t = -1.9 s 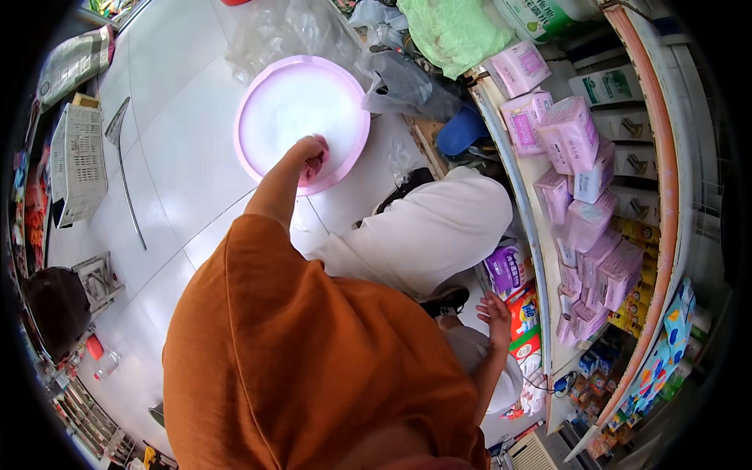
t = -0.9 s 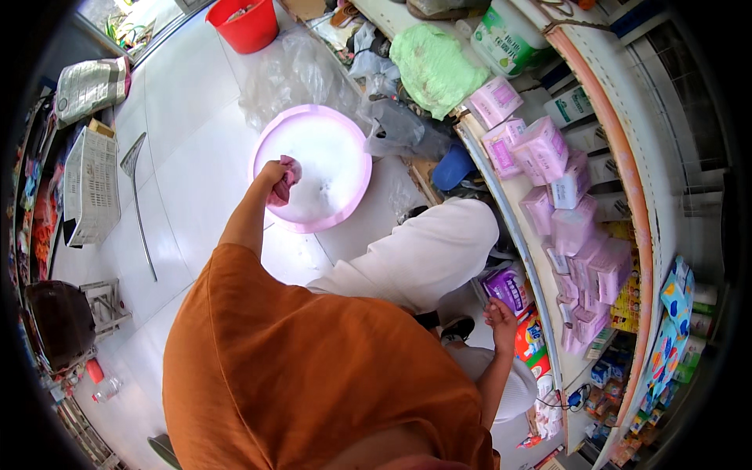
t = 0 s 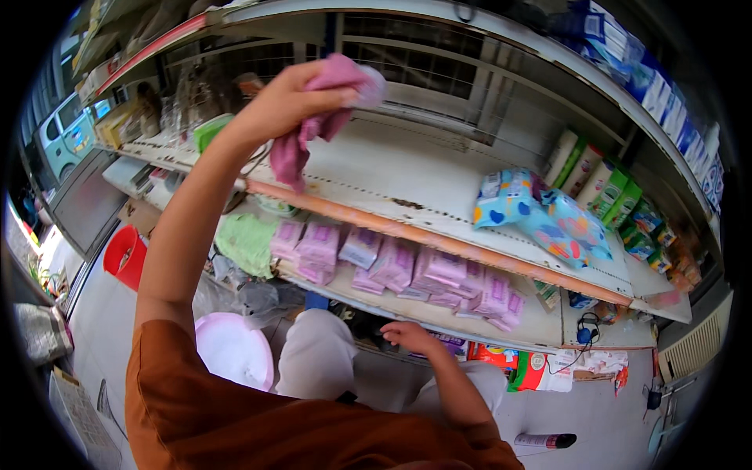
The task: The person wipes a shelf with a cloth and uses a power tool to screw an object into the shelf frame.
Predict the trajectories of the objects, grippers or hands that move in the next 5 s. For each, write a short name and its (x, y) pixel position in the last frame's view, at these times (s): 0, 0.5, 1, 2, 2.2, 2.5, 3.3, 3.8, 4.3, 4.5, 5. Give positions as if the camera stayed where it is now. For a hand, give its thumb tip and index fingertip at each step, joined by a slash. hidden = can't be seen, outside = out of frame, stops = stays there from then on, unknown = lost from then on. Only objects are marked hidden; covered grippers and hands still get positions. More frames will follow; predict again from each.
pink cleaning cloth: (323, 108) (422, 159) (424, 154) (426, 154) (436, 146) (421, 156) (418, 161) (434, 150) (431, 150) (438, 148) (393, 146)
left hand: (350, 96)/(352, 91) (449, 160)/(448, 156) (445, 144)/(449, 148) (443, 144)/(447, 150) (449, 134)/(452, 142) (439, 149)/(446, 155) (443, 153)/(445, 159) (451, 146)/(455, 148) (446, 141)/(449, 145) (452, 140)/(454, 145) (413, 133)/(417, 138)
right hand: (385, 337)/(382, 332) (372, 354)/(372, 348) (380, 352)/(381, 348) (378, 359)/(379, 358) (381, 354)/(382, 353) (380, 360)/(381, 358) (382, 362)/(384, 359) (381, 357)/(382, 355) (379, 363)/(379, 360) stops

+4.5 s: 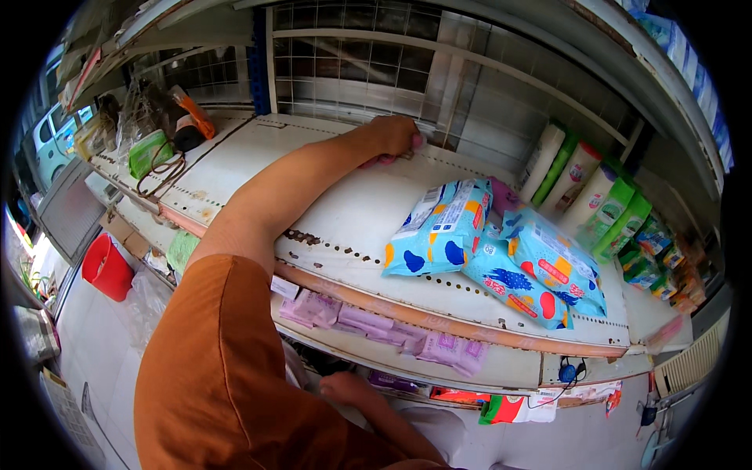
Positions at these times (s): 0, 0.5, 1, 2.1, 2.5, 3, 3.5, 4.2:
pink cleaning cloth: (389, 155) (332, 155) (326, 157) (342, 159) (349, 160) (336, 158) (324, 156) (358, 161)
left hand: (406, 145)/(410, 150) (355, 138)/(362, 144) (355, 142)/(358, 144) (368, 142)/(366, 148) (378, 147)/(374, 151) (367, 146)/(365, 151) (354, 142)/(351, 149) (384, 151)/(382, 154)

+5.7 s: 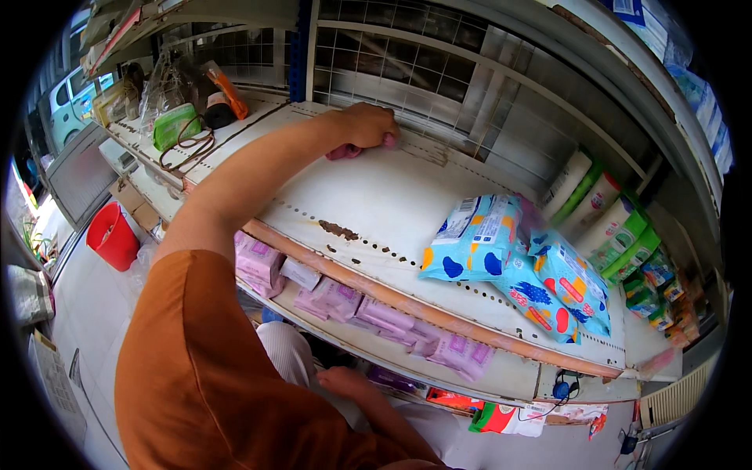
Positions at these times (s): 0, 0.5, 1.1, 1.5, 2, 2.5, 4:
pink cleaning cloth: (355, 148) (345, 150) (409, 157) (405, 163) (401, 170) (392, 163) (394, 174)
left hand: (377, 137)/(382, 143) (369, 141)/(371, 142) (432, 149)/(434, 155) (425, 153)/(429, 157) (423, 161)/(427, 164) (420, 154)/(431, 161) (421, 162)/(430, 171)

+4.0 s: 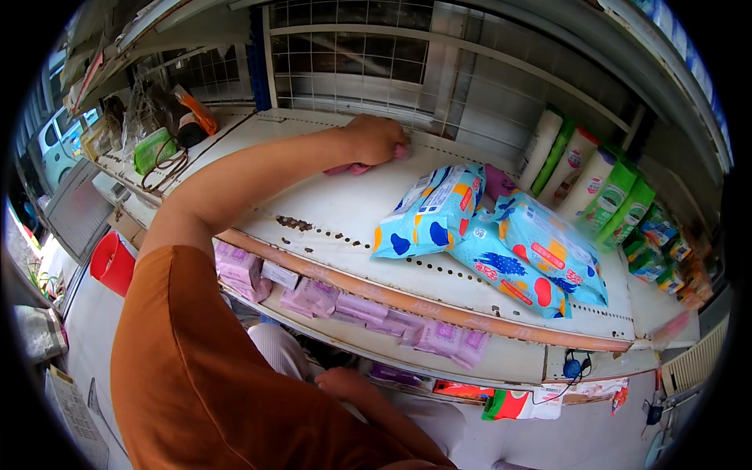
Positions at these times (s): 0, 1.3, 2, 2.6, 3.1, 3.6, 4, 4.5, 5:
pink cleaning cloth: (361, 164) (339, 160) (342, 162) (368, 148) (371, 140) (327, 159) (386, 163) (334, 158) (320, 129)
left hand: (386, 149)/(396, 156) (359, 145)/(371, 153) (368, 144)/(381, 150) (391, 141)/(409, 146) (389, 126)/(395, 135) (351, 147)/(367, 154) (433, 150)/(429, 150) (383, 144)/(386, 142) (298, 73)/(318, 82)
right hand: (320, 386)/(322, 385) (325, 384)/(325, 385) (321, 385)/(324, 386) (320, 384)/(321, 384) (318, 384)/(320, 383) (320, 384)/(322, 384) (324, 381)/(329, 380) (326, 378)/(328, 377) (321, 371)/(320, 368)

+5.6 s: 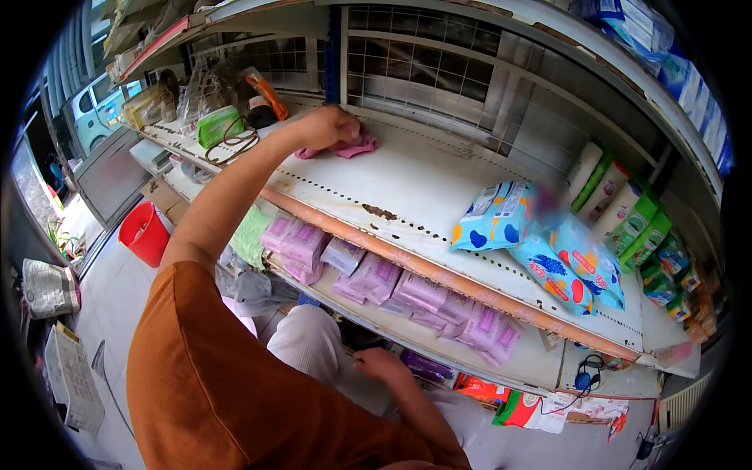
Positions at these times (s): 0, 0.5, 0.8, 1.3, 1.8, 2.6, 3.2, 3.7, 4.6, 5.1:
pink cleaning cloth: (347, 143) (386, 151) (471, 161) (427, 129) (489, 158) (416, 142) (350, 116) (356, 143) (324, 126) (312, 161)
left hand: (350, 129)/(353, 125) (392, 165)/(397, 141) (477, 175)/(481, 164) (453, 145)/(441, 139) (494, 179)/(500, 172) (430, 153)/(424, 143) (363, 120)/(361, 110) (365, 151)/(370, 142) (331, 136)/(329, 123) (334, 174)/(336, 161)

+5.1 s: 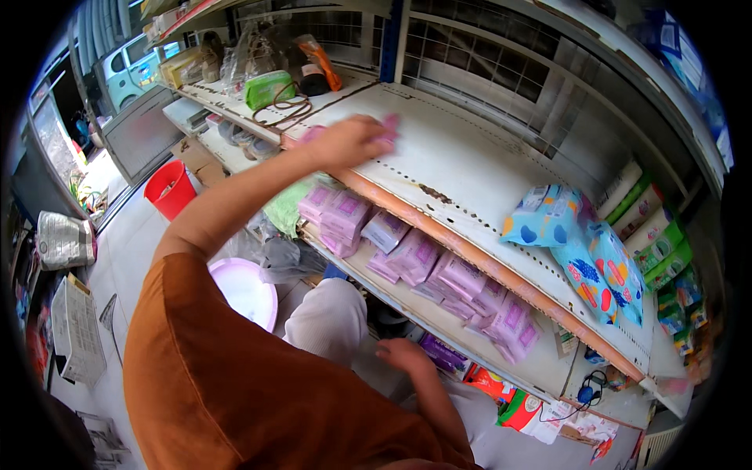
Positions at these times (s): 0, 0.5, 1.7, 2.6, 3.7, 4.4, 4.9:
pink cleaning cloth: (370, 135) (415, 168) (364, 154) (417, 167) (390, 192) (422, 171) (368, 123)
left hand: (393, 151)/(394, 138) (431, 188)/(440, 172) (379, 165)/(367, 151) (434, 174)/(431, 157) (458, 185)/(447, 166) (439, 182)/(435, 160) (383, 132)/(378, 116)

